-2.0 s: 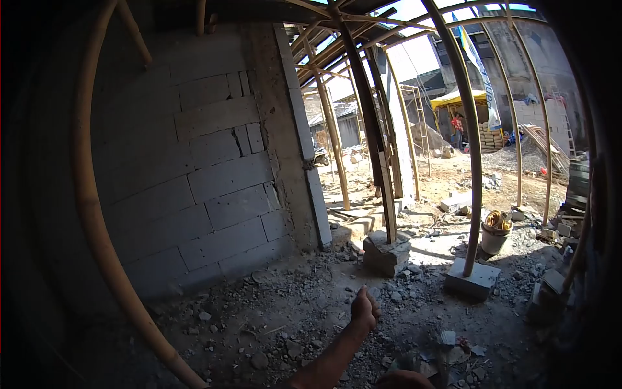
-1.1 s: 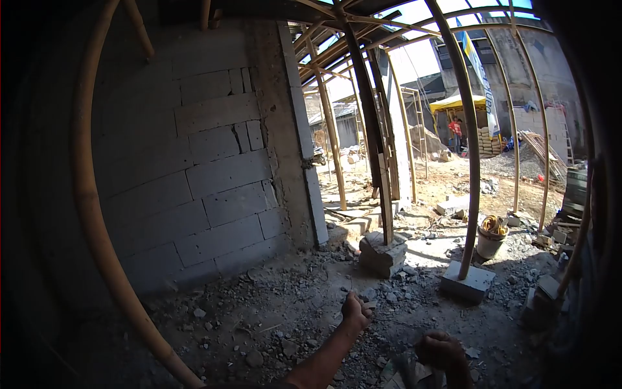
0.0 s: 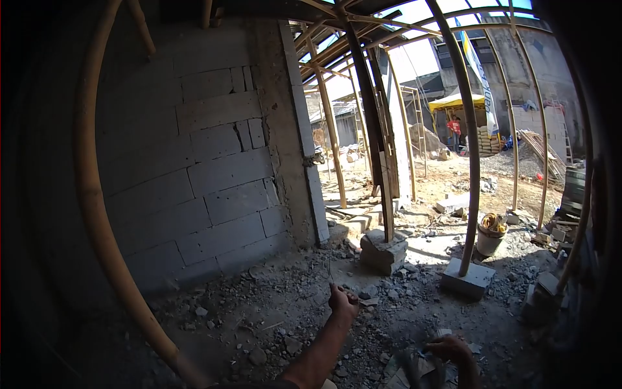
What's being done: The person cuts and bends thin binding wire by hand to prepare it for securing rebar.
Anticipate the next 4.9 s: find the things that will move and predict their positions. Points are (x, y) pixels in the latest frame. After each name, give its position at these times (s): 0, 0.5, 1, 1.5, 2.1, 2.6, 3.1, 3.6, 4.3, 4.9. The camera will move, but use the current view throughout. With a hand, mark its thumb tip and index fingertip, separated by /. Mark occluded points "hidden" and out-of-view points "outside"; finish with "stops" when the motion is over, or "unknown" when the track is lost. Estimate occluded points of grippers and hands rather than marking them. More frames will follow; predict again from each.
thin twisted binding wire: (367, 317) (397, 330) (383, 331) (378, 334) (384, 332) (380, 332) (368, 333) (379, 326) (373, 330) (388, 318)
left hand: (332, 283)/(343, 289) (388, 287)/(394, 302) (375, 287)/(377, 298) (371, 288)/(374, 299) (372, 287)/(375, 299) (367, 284)/(370, 296) (356, 286)/(360, 297) (355, 287)/(358, 299) (352, 287)/(355, 299) (350, 287)/(353, 298)
right hand: (430, 348)/(427, 350) (407, 350)/(402, 357) (395, 356)/(390, 358) (381, 361)/(380, 363) (393, 361)/(391, 359) (386, 357)/(387, 359) (374, 364)/(379, 364) (396, 342)/(399, 345) (387, 354)/(392, 355) (412, 334)/(412, 334)

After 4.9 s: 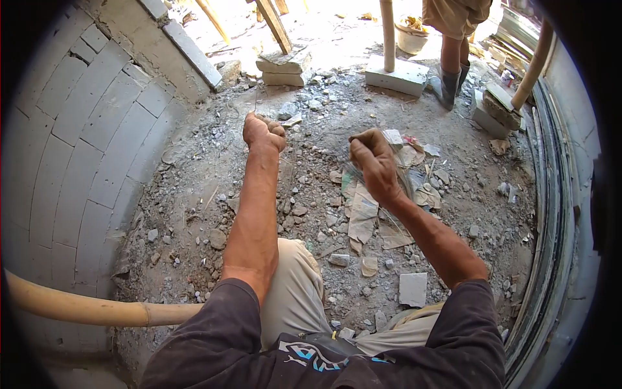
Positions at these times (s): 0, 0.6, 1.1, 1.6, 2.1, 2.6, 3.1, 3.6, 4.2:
thin twisted binding wire: (311, 133) (311, 133) (329, 147) (321, 143) (322, 140) (319, 141) (330, 130) (332, 135) (310, 150)
left hand: (248, 114)/(256, 125) (243, 117)/(250, 127) (294, 99)/(313, 113) (292, 104)/(300, 118) (288, 101)/(299, 115) (284, 102)/(294, 115) (294, 100)/(301, 118) (297, 100)/(304, 118) (271, 110)/(284, 119)
right hand: (353, 147)/(353, 147) (360, 146)/(364, 147) (340, 163)/(344, 166) (340, 161)/(345, 161) (340, 163)/(344, 162) (341, 159)/(345, 157) (351, 139)/(352, 142) (349, 152)/(353, 152) (330, 187)/(333, 185)

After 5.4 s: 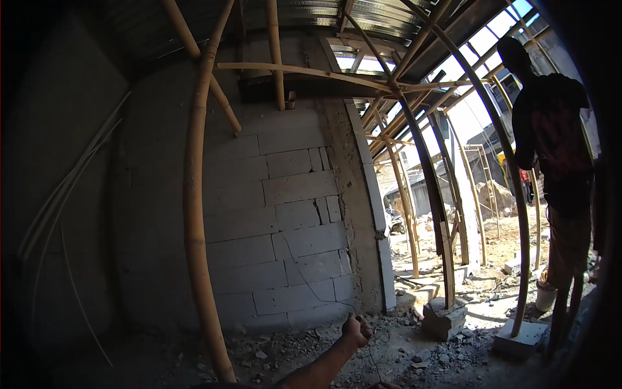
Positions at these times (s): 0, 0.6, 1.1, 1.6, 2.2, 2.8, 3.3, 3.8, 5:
thin twisted binding wire: (342, 304) (359, 339) (366, 350) (351, 276) (356, 286) (350, 374) outside hidden hidden
left hand: (352, 313)/(359, 321) (347, 311)/(352, 323) (343, 319)/(352, 328) (347, 278)/(362, 286) (341, 219)/(348, 235) (341, 321)/(342, 322) (402, 366)/(406, 370) (374, 382)/(374, 386) outside
right hand: (380, 384)/(370, 388) (389, 382)/(384, 381) (411, 367)/(402, 368) (395, 383)/(390, 384) outside outside outside outside unknown

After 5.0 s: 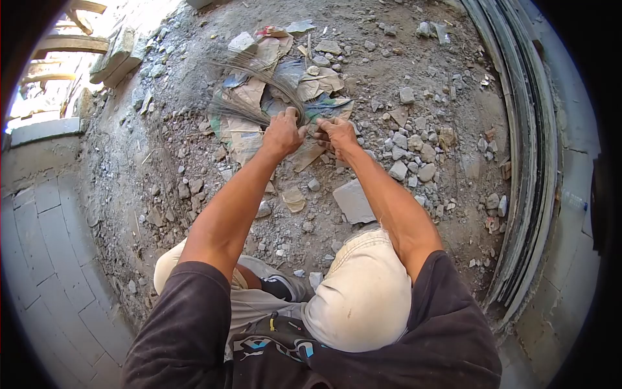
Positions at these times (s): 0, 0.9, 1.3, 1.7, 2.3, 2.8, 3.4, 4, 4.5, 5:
thin twisted binding wire: hidden hidden (313, 124) (315, 125) (339, 118) (399, 57) (230, 126) (211, 146) (218, 164) (217, 141)
left hand: (306, 127)/(296, 114) (309, 127)/(301, 126) (313, 114)/(305, 112) (320, 108)/(320, 114) (304, 136)/(304, 126) (323, 87)/(333, 100) (107, 103)/(119, 87) (106, 113)/(107, 99) (119, 109)/(118, 98) (124, 115)/(128, 116)
right hand: (318, 120)/(321, 124) (328, 118)/(328, 120) (326, 119)/(328, 120) (326, 122)/(323, 121) (412, 97)/(409, 99) unknown

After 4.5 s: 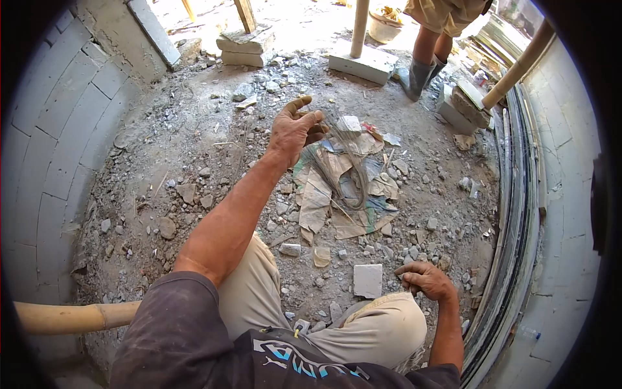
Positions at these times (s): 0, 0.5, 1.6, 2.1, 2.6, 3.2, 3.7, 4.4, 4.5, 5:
thin twisted binding wire: (352, 199) (372, 189) (340, 203) (359, 179) (334, 182) (312, 190) (304, 179) (342, 132) (345, 125) (320, 139)
left hand: (321, 114)/(309, 100) (295, 111)/(296, 115) (277, 117)/(277, 120) (276, 111)/(274, 115) (271, 97)/(277, 103) (272, 98)/(278, 114) (267, 97)/(268, 113) (269, 93)/(269, 111) (259, 95)/(261, 111) (244, 93)/(248, 107)
right hand: (406, 276)/(400, 275) (448, 254)/(441, 256) (418, 270)/(417, 266) (454, 241)/(450, 241) (403, 250)/(405, 251) (350, 224)/(342, 223) (334, 225)/(329, 222) (387, 165)/(391, 168) (404, 139)/(401, 147) (387, 174)/(385, 181)

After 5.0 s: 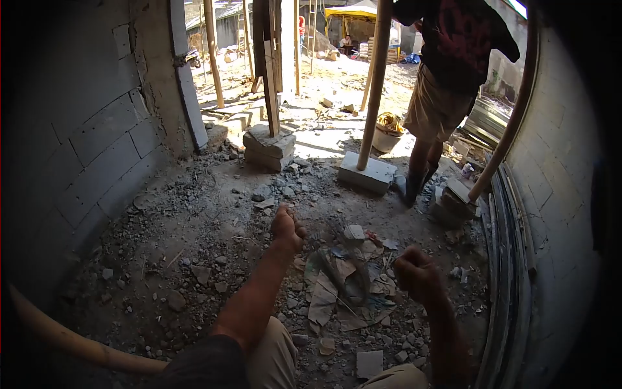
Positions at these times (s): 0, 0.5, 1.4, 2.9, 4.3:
thin twisted binding wire: (345, 248) (330, 254) (334, 251) (313, 242) (299, 246)
left hand: (283, 203)/(287, 216) (283, 205)/(286, 217) (315, 203)/(325, 221) (276, 199)/(283, 212) (261, 206)/(273, 214)
right hand: (394, 272)/(392, 277) (396, 275)/(394, 277) (364, 284)/(362, 290) (378, 284)/(373, 284) (363, 294)/(363, 293)

